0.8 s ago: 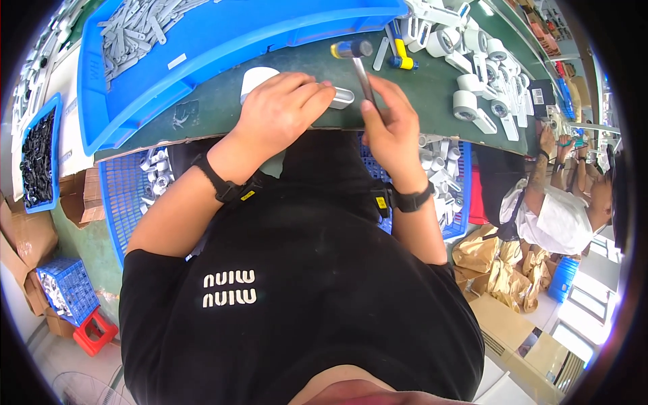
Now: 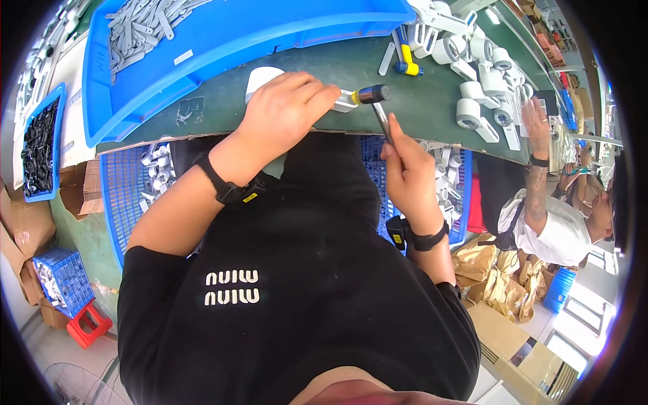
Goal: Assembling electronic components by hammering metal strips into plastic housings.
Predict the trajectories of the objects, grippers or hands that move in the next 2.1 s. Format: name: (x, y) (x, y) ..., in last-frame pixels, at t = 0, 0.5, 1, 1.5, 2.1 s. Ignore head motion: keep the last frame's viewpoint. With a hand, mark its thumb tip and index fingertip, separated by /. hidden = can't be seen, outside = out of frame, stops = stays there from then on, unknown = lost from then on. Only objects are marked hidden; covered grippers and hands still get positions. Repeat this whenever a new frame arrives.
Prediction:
white plastic housing with handle: (294, 89) (298, 94) (314, 89) (313, 87) (321, 96)
mallet with yellow and black head: (382, 116) (394, 112) (384, 119) (376, 110) (350, 97)
left hand: (322, 101)/(332, 91) (336, 112)/(373, 78) (316, 122)/(356, 102) (304, 125)/(303, 71) (296, 112)/(283, 69)
right hand: (390, 148)/(388, 116) (388, 141)/(391, 114) (378, 145)/(380, 123) (368, 138)/(369, 117) (357, 131)/(352, 88)

